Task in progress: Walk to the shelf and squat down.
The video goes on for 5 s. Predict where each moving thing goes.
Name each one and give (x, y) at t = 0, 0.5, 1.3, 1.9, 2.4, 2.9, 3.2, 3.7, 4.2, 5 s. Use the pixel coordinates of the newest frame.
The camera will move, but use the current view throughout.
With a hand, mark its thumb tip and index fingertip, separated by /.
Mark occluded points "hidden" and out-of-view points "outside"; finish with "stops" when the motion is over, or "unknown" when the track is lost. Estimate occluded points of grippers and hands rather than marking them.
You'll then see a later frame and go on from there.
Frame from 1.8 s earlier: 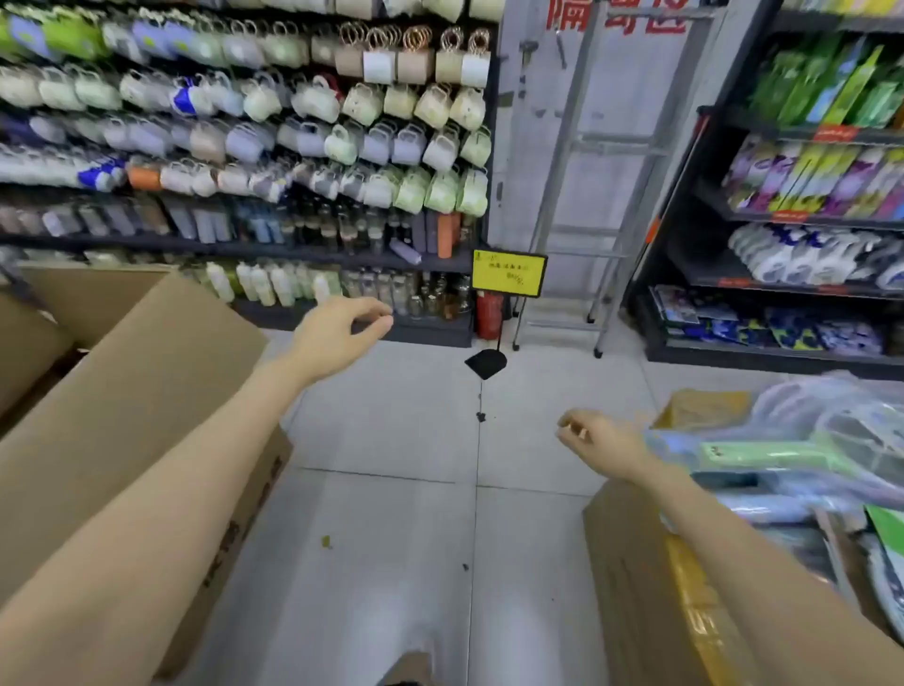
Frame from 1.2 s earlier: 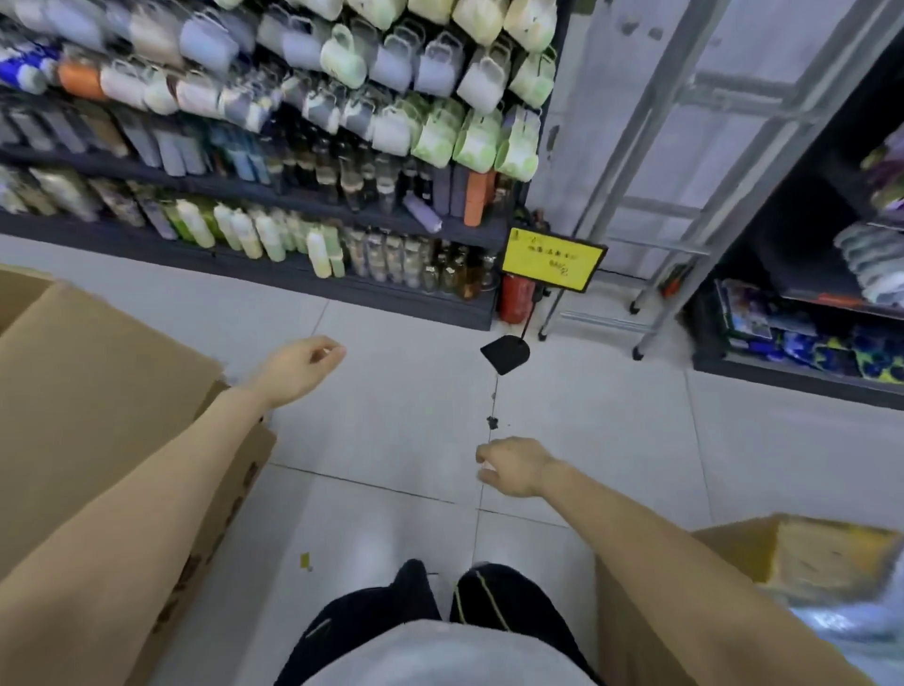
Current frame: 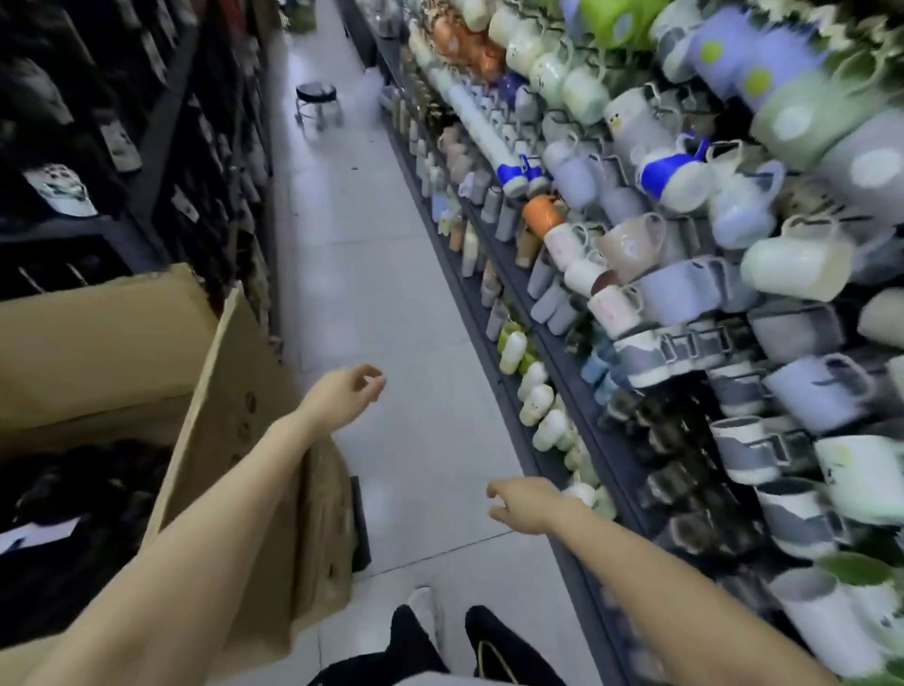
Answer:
left hand: (382, 376)/(381, 381) (406, 203)/(404, 212) (349, 77)/(348, 86) (320, 27)/(320, 36) (297, 0)/(298, 9) outside outside outside outside (362, 22)/(361, 26)
right hand: (490, 503)/(491, 485) (470, 290)/(472, 290) (411, 131)/(414, 138) (369, 69)/(373, 76) (341, 41)/(345, 48) (330, 16)/(334, 23) (322, 3)/(325, 10) outside/(326, 4) (345, 0)/(350, 8) (372, 44)/(374, 49)

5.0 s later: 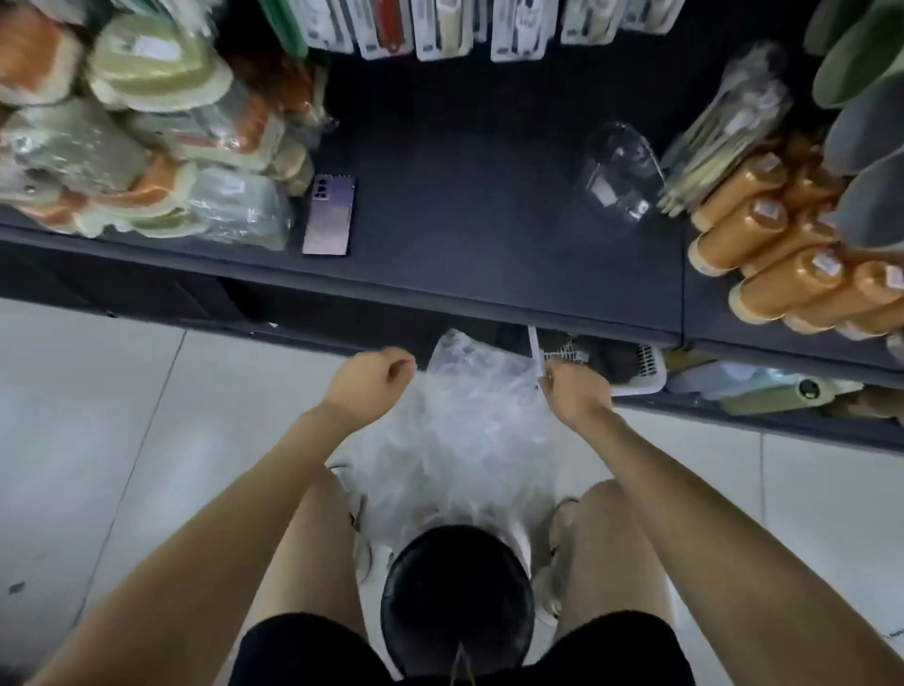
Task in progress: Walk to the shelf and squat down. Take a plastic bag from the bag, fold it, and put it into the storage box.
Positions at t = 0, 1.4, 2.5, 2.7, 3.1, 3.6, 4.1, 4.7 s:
translucent plastic bag: (476, 389) (504, 424) (439, 309) (435, 286) (426, 280) (404, 271) (419, 237) (457, 231)
left hand: (405, 362)/(409, 373) (494, 368)/(487, 380) (391, 214)/(402, 224) (379, 203)/(392, 209) (372, 198)/(388, 202) (346, 182)/(360, 189) (371, 136)/(375, 144) (399, 156)/(406, 166)
right hand: (541, 371)/(549, 369) (569, 377)/(559, 360) (527, 291)/(536, 242) (522, 302)/(531, 269) (484, 263)/(493, 255) (515, 240)/(527, 242) (507, 223)/(506, 222) (562, 164)/(588, 143)

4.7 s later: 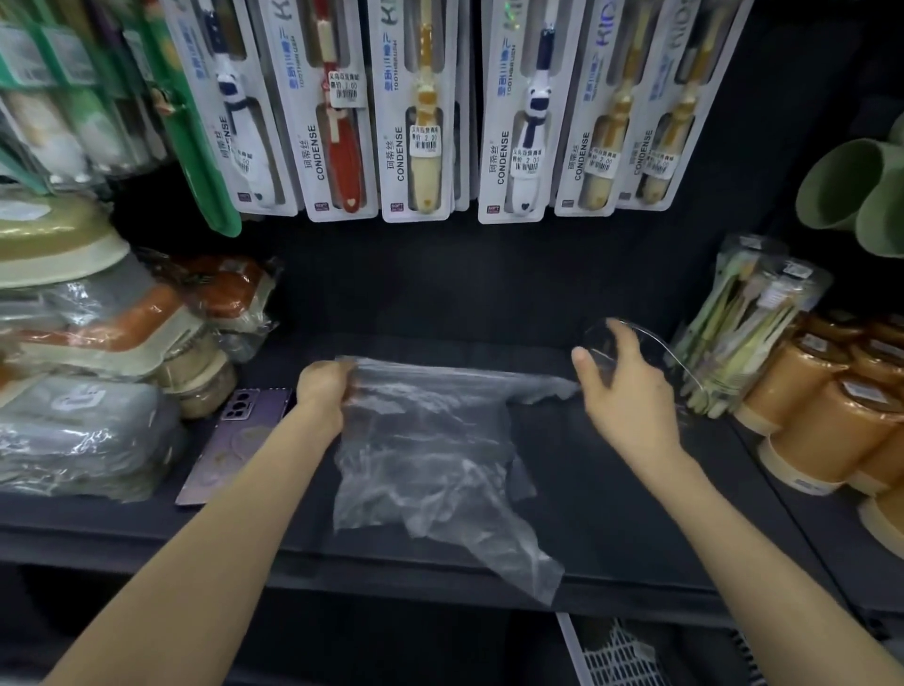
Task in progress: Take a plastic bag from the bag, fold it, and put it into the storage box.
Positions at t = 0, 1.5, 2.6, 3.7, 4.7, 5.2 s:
translucent plastic bag: (435, 453) (475, 468) (438, 485) (445, 482) (457, 502) (452, 494)
left hand: (357, 359)/(365, 371) (339, 513)/(338, 493) (381, 451)/(378, 441) (389, 523)/(390, 452) (324, 457)/(363, 472) (339, 490)/(330, 454)
right hand: (577, 348)/(600, 327) (643, 533)/(640, 518) (485, 439)/(496, 397) (520, 514)/(532, 451) (496, 461)/(503, 476) (489, 468)/(493, 472)

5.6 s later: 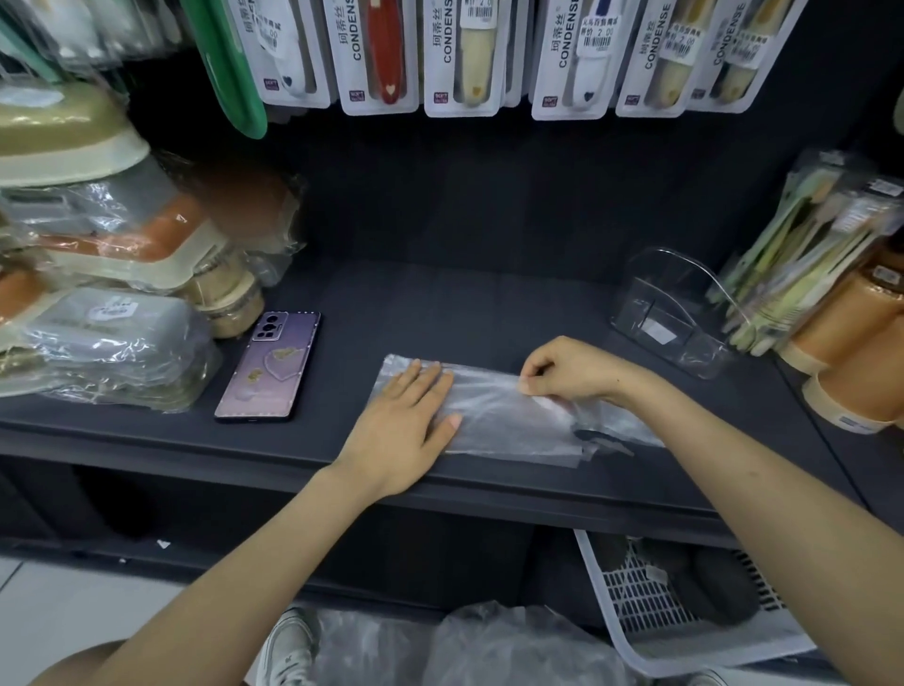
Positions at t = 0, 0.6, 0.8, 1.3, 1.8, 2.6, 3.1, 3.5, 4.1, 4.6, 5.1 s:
translucent plastic bag: (492, 413) (500, 408) (495, 407) (515, 416) (514, 415) (512, 437) (503, 429) (509, 426) (523, 426) stops
left hand: (458, 414)/(449, 362) (464, 424)/(434, 356) (474, 434)/(445, 358) (477, 433)/(455, 364) (474, 434)/(452, 364) (432, 430)/(427, 440) (419, 397)/(411, 416) (420, 379)/(400, 366) (489, 434)/(477, 375) (494, 429)/(480, 376) (497, 436)/(480, 375)
right hand: (520, 387)/(525, 398) (545, 360)/(558, 371) (500, 360)/(507, 330) (567, 409)/(594, 361) (569, 425)/(576, 382) (579, 438)/(585, 458) (561, 410)/(572, 432) (563, 409)/(568, 424) (568, 400)/(567, 409) (566, 428)/(564, 384) (542, 439)/(535, 388)

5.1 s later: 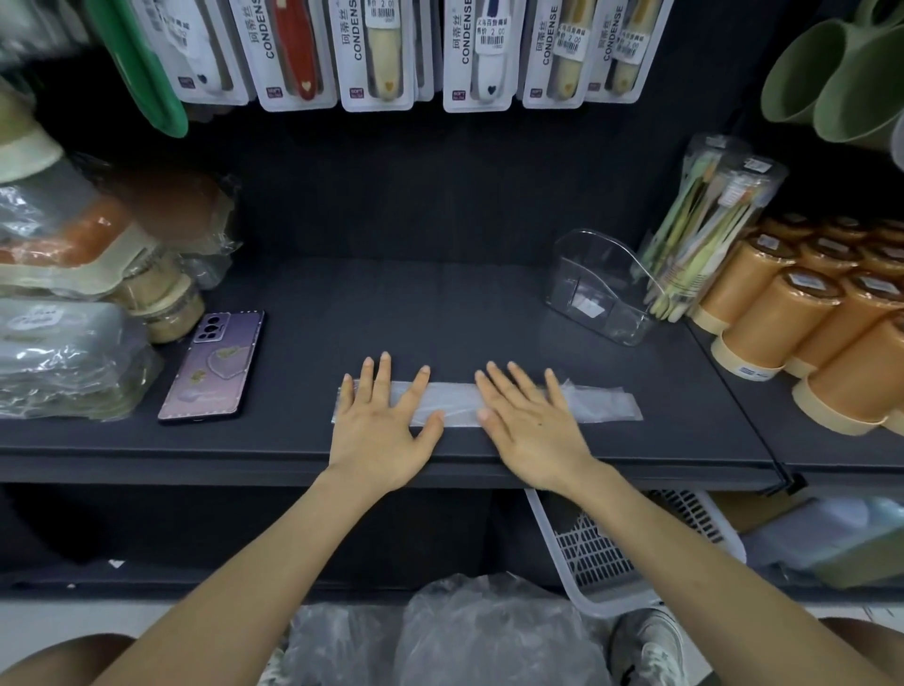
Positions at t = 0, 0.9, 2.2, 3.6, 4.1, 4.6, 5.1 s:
translucent plastic bag: (463, 403) (474, 403) (448, 413) (437, 419) (458, 428) stops
left hand: (442, 410)/(426, 358) (525, 449)/(505, 414) (414, 361)/(413, 370) (352, 359)/(350, 339) (421, 421)/(421, 369) (421, 423)/(422, 370) (430, 419)/(416, 369)
right hand: (483, 409)/(478, 365) (544, 401)/(552, 411) (488, 423)/(493, 429) (489, 442)/(474, 392) (499, 447)/(491, 390) (498, 460)/(490, 400) (524, 426)/(516, 434)

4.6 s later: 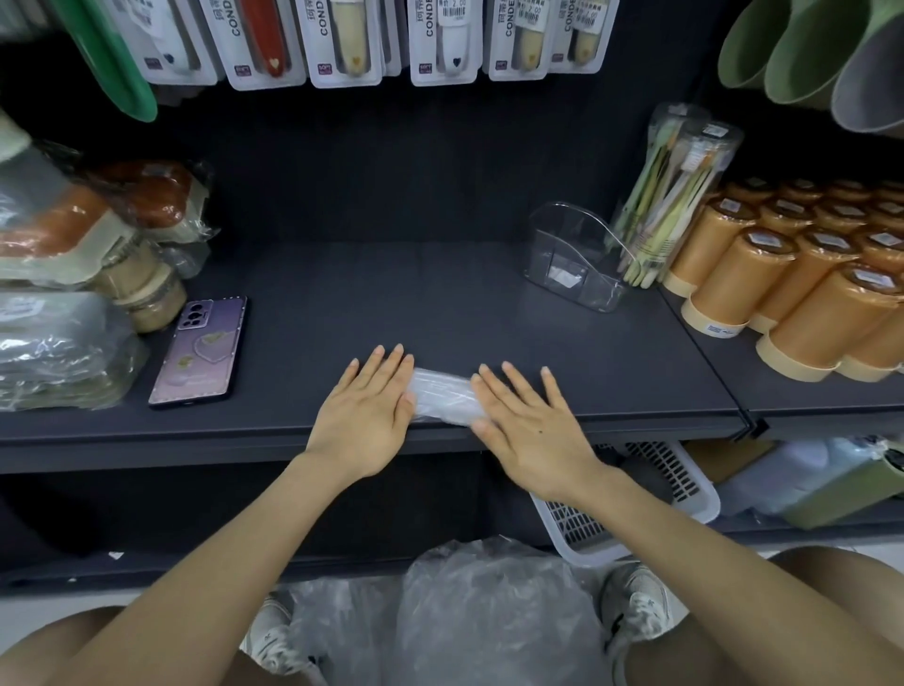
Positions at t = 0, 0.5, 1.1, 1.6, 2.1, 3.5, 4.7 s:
translucent plastic bag: (445, 396) (446, 396) (466, 388) (457, 367) (468, 376) (591, 301) (561, 309)
clear plastic storage box: (578, 257) (578, 257) (578, 257) (578, 257) (578, 257) (578, 257) (523, 285)
left hand: (407, 392)/(407, 345) (417, 389)/(401, 344) (457, 383)/(464, 379) (454, 366)/(456, 360) (445, 374)/(453, 363) (566, 306)/(558, 299) (497, 314)/(472, 265)
right hand: (482, 419)/(473, 369) (506, 392)/(500, 400) (515, 327)/(521, 334) (469, 358)/(469, 367) (477, 372)/(473, 366) (608, 290)/(602, 300) (585, 312)/(586, 304)

